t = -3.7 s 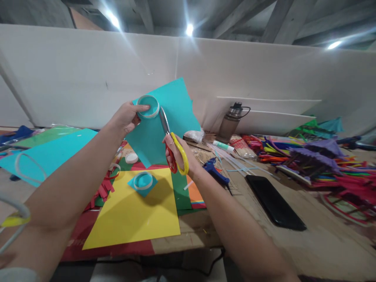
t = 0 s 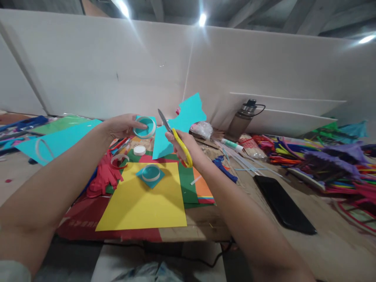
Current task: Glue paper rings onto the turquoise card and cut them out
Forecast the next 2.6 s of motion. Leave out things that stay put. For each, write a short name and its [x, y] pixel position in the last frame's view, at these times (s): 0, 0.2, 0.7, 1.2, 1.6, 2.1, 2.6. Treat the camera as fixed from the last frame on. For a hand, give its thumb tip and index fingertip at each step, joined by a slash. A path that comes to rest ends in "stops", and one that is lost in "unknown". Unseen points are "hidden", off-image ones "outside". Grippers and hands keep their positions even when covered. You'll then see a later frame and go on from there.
yellow and red scissors: [176, 139] [182, 145] [184, 153] [182, 154] [181, 161] [186, 165] [190, 189]
white paper ring on turquoise backing: [145, 127] [149, 142] [149, 173] [150, 178] [150, 182] stops
left hand: [149, 129]/[151, 126] [153, 144]/[153, 141] [155, 172]/[155, 163] [154, 178]/[153, 170] [151, 185]/[157, 172] [150, 186]/[156, 173] [151, 188]/[153, 174]
right hand: [166, 131]/[172, 141] [171, 137]/[176, 146] [170, 147]/[179, 154] [168, 151]/[178, 156] [169, 157]/[176, 162] [175, 164]/[184, 167] [193, 191]/[191, 184]

